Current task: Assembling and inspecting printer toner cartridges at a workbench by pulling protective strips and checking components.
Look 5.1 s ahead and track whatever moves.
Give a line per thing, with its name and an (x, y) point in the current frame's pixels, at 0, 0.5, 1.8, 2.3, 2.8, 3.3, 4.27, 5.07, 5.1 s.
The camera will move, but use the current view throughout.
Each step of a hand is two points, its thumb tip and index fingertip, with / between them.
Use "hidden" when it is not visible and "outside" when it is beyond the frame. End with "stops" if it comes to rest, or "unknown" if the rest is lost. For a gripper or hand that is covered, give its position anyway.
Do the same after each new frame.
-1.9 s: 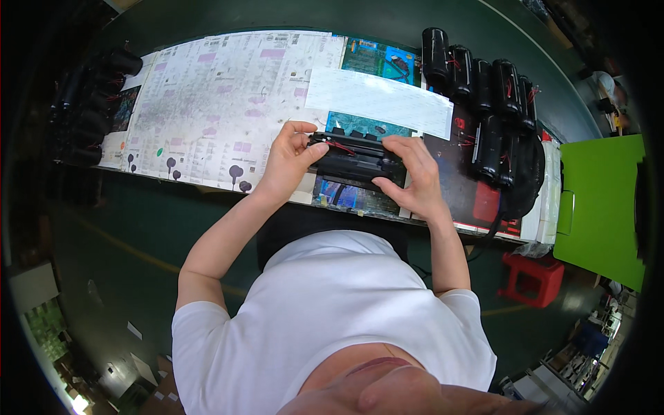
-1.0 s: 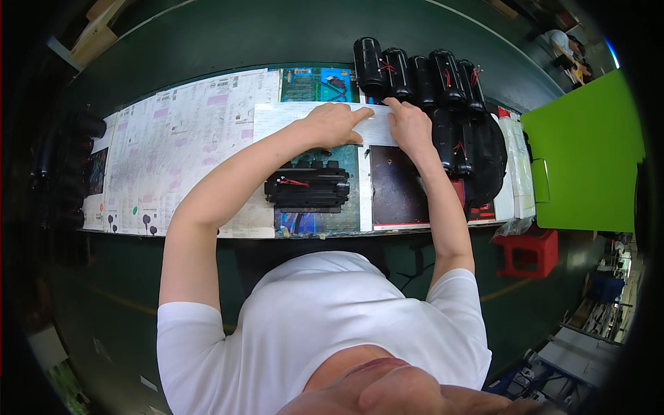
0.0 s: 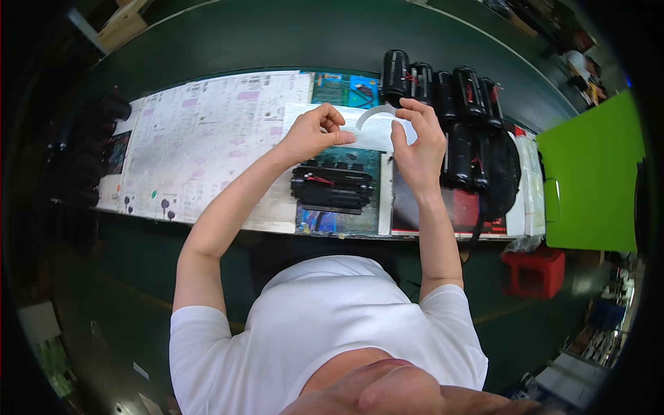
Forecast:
thin translucent adhesive strip: (373, 110) (335, 137) (335, 174) (328, 172) (333, 174) (333, 174) hidden hidden hidden
thin translucent adhesive strip: hidden hidden hidden hidden hidden (400, 118) (347, 115) (336, 172) (337, 168)
left hand: (354, 140)/(340, 128) (314, 149)/(308, 152) (310, 180)/(302, 175) (310, 204)/(310, 164) (306, 178)/(305, 147) (384, 149)/(397, 125) (335, 144)/(319, 137) (311, 169)/(305, 167) (309, 173)/(303, 171)
right hand: (397, 124)/(398, 114) (359, 144)/(359, 139) (359, 181)/(361, 179) (350, 176)/(349, 159) (395, 132)/(397, 119) (405, 123)/(405, 119) (372, 125)/(372, 110) (365, 159)/(366, 152) (367, 162)/(368, 158)

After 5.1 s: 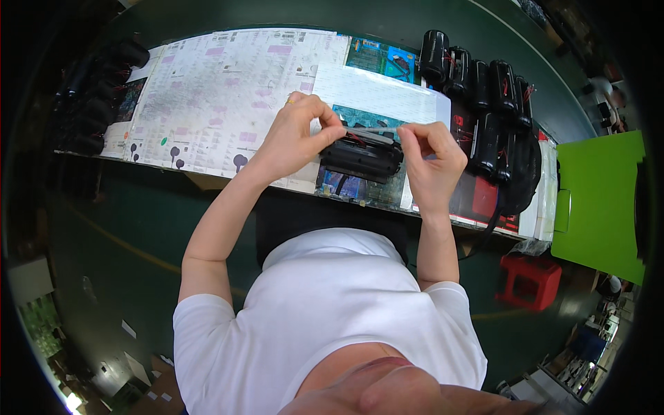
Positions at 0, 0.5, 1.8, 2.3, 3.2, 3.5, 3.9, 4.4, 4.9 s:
black cylindrical housing with red wires: (361, 156) (361, 156) (357, 148) (366, 150) (360, 148) (355, 98) (400, 37) (383, 41) (383, 41)
black cylindrical housing with red wires: (132, 54) (132, 54) (132, 54) (132, 54) (132, 54) (132, 54) (132, 54) (126, 56) (144, 66)
thin translucent adhesive strip: (370, 131) (363, 152) (356, 153) (365, 157) (346, 193) (419, 121) (407, 132) (408, 126) (406, 118)
left hand: (340, 133)/(333, 129) (334, 145)/(326, 144) (346, 167)/(351, 153) (344, 167)/(342, 150) (341, 170)/(338, 124) (342, 122)/(322, 92) (407, 55)/(372, 40) (153, 35)/(138, 32) (138, 68)/(124, 77)
right hand: (403, 130)/(405, 126) (388, 157)/(389, 160) (364, 166)/(365, 152) (381, 167)/(393, 164) (371, 198)/(378, 197) (433, 138)/(438, 138) (429, 135)/(432, 133) (432, 129)/(434, 126) (429, 121)/(432, 118)

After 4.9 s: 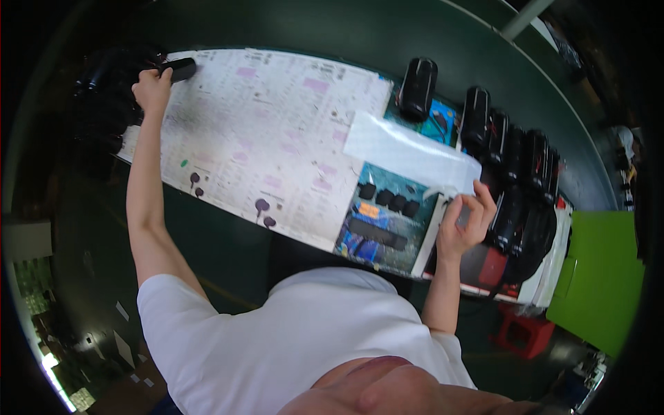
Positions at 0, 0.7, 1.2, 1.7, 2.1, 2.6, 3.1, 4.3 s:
black cylindrical housing with red wires: (176, 71) (394, 230) (394, 229) (396, 244) (396, 244) (396, 244) (396, 244) (390, 229)
thin translucent adhesive strip: (438, 190) (457, 201) (435, 192) (425, 175) (400, 194) (401, 210) (401, 210) (405, 206)
left hand: (170, 70)/(155, 76) (354, 223)/(347, 209) (350, 221)/(340, 202) (405, 200)/(392, 179) (376, 186)/(366, 179) (380, 203)/(369, 198) (380, 204)/(371, 196) (385, 197)/(377, 188)
right hand: (459, 197)/(463, 195) (475, 207)/(476, 208) (453, 201)/(454, 204) (445, 187)/(446, 189) (423, 201)/(427, 205) (420, 219)/(427, 224) (418, 221)/(425, 224) (427, 225)/(433, 225)

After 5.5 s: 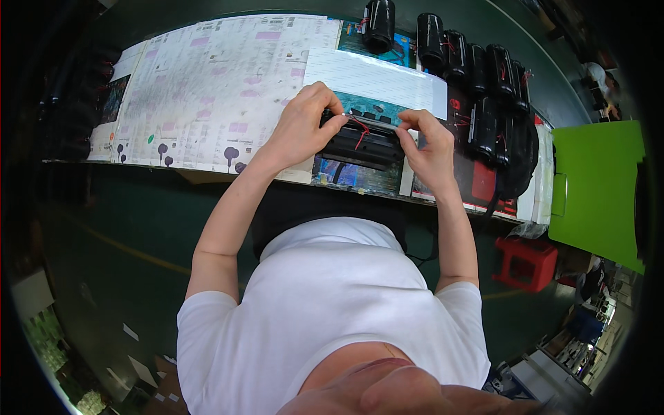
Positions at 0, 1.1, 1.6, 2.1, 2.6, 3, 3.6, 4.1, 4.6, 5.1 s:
black cylindrical housing with red wires: (361, 143) (361, 143) (361, 143) (361, 143) (361, 143) (368, 141) (365, 141) (478, 45) (476, 53) (476, 53)
thin translucent adhesive strip: (371, 122) (367, 117) (367, 143) (366, 139) (366, 141) (372, 142) (369, 136) hidden hidden hidden
left hand: (339, 118)/(334, 112) (339, 118)/(335, 115) (336, 143)/(328, 140) (337, 129)/(325, 129) (340, 133)/(326, 132) (347, 151)/(347, 135) (349, 153)/(334, 134) (305, 128)/(298, 125) (255, 116)/(248, 119) (101, 97)/(91, 98)
right hand: (399, 132)/(402, 116) (390, 110)/(393, 103) (396, 145)/(402, 139) (394, 143)/(398, 136) (393, 145)/(399, 140) (390, 155)/(396, 146) (378, 161)/(397, 146) (472, 55)/(495, 55) (344, 112)/(355, 115) (329, 133)/(349, 138)

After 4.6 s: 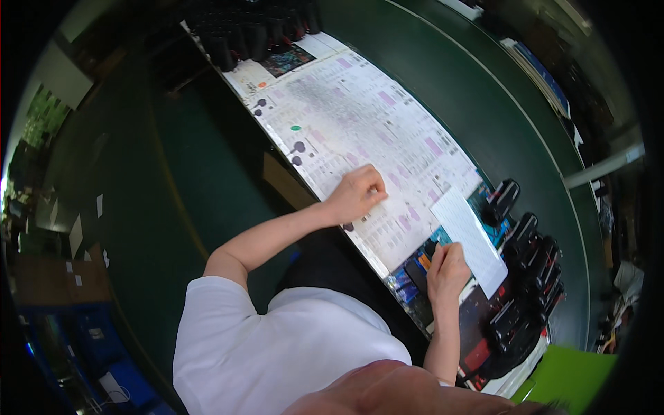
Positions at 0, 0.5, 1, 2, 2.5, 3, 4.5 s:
black cylindrical housing with red wires: hidden hidden (288, 26) (406, 108) (419, 117) (429, 119) (436, 275)
black cylindrical housing with red wires: hidden hidden (253, 36) (392, 101) (414, 110) (426, 132) (426, 132)
left hand: (382, 196)/(376, 193) (282, 47)/(275, 38) (285, 36)/(289, 26) (393, 110)/(398, 93) (399, 113)/(412, 100) (421, 116)/(427, 104) (405, 262)/(407, 251)
right hand: (438, 246)/(443, 254) (415, 251)/(424, 264) (420, 250)/(427, 259) (419, 301)/(421, 309) (446, 332)/(442, 336) (438, 316)/(441, 313) (432, 302)/(458, 285)

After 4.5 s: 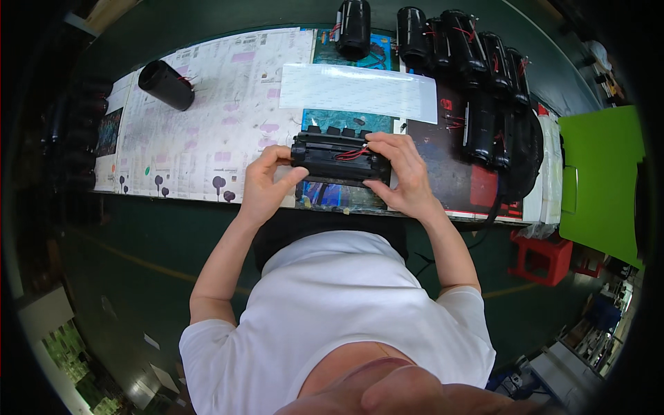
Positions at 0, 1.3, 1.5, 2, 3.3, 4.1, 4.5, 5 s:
thin translucent adhesive strip: hidden (424, 81) (390, 73) (347, 122) (333, 137) (329, 137) (321, 118) (340, 167)
left hand: (306, 173)/(299, 162) (390, 121)/(388, 84) (373, 108)/(357, 95) (320, 123)/(311, 119) (313, 155)/(307, 133) (300, 141)/(293, 140) (299, 135)/(295, 135) (310, 167)/(301, 165)
right hand: (371, 181)/(373, 146) (449, 82)/(448, 83) (424, 78)/(420, 74) (375, 123)/(373, 121) (362, 143)/(364, 128) (358, 139)/(361, 131) (342, 97)/(346, 90) (367, 170)/(373, 168)

